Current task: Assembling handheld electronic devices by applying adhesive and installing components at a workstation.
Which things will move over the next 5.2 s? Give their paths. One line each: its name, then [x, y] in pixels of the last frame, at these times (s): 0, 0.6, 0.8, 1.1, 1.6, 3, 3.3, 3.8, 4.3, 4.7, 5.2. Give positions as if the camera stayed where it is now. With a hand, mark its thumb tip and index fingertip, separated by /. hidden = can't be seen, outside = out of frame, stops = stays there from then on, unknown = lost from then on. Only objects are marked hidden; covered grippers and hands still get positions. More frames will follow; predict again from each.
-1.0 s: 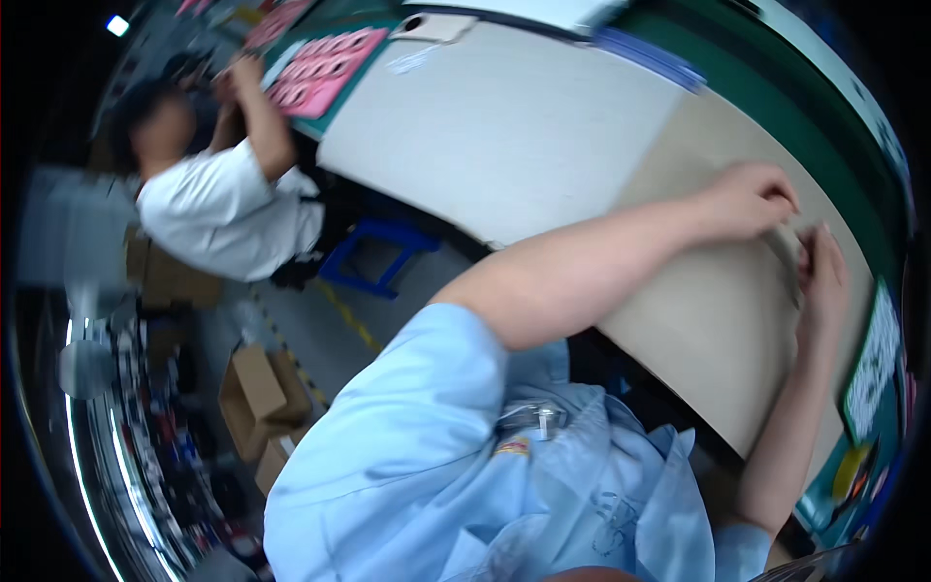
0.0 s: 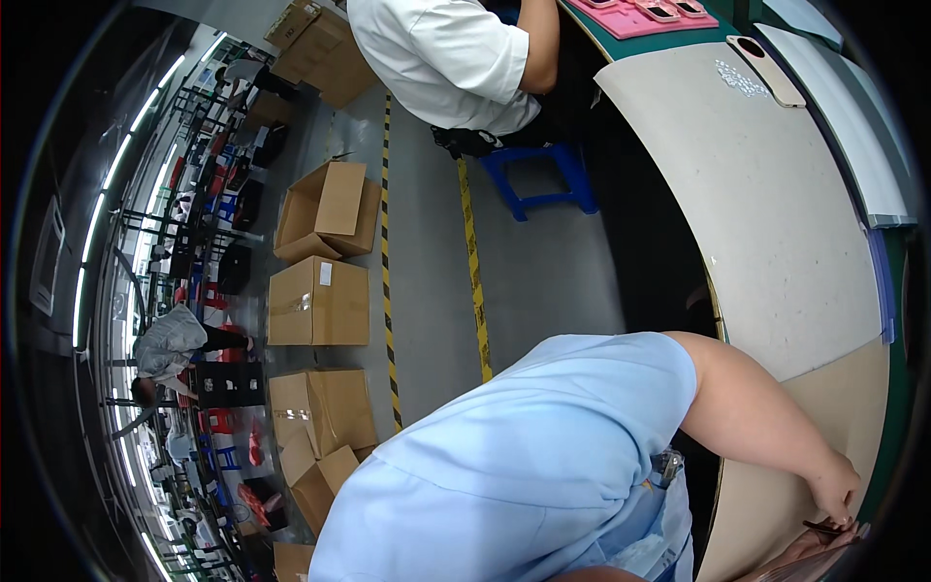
black tweezers: [823, 530] [852, 516] hidden hidden [867, 472] [853, 255] [864, 269] stops
pink foam tray of pink handheld device shells: [637, 10] [637, 10] [637, 10] [637, 10] [637, 10] [637, 10] [637, 10] [637, 10] [771, 245] [771, 267] [778, 415]
left hand: [833, 506]/[834, 500] [823, 517]/[821, 515] [827, 512]/[821, 517] [831, 506]/[820, 520] [852, 458]/[844, 462] [821, 198]/[810, 195] [764, 164]/[748, 196] [618, 118]/[637, 155] [683, 183]/[691, 193] [705, 244]/[712, 248] [697, 245]/[710, 256]

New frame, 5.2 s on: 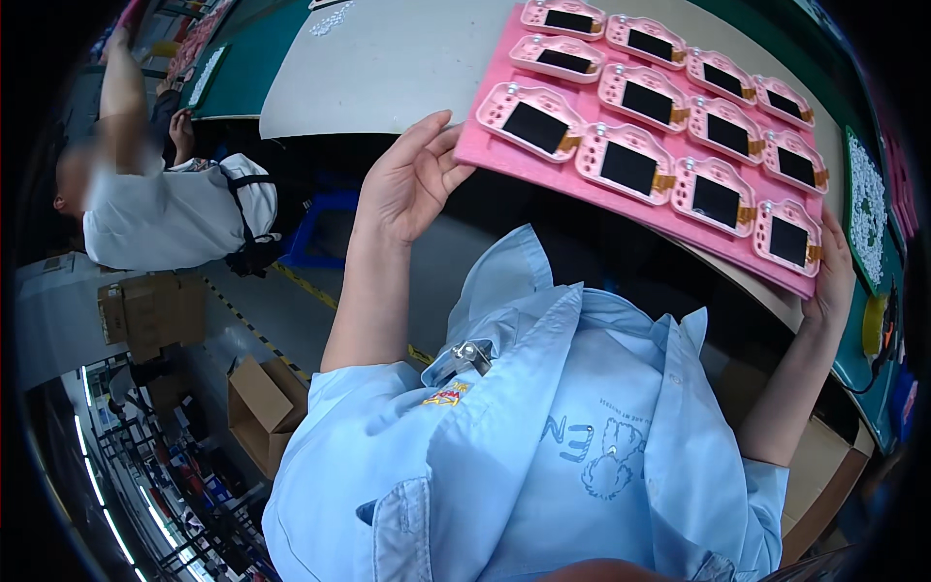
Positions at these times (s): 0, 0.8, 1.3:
pink foam tray of pink handheld device shells: [666, 131] [603, 95] [581, 76]
left hand: [428, 125]/[450, 117] [470, 62]/[476, 49] [445, 51]/[452, 37]

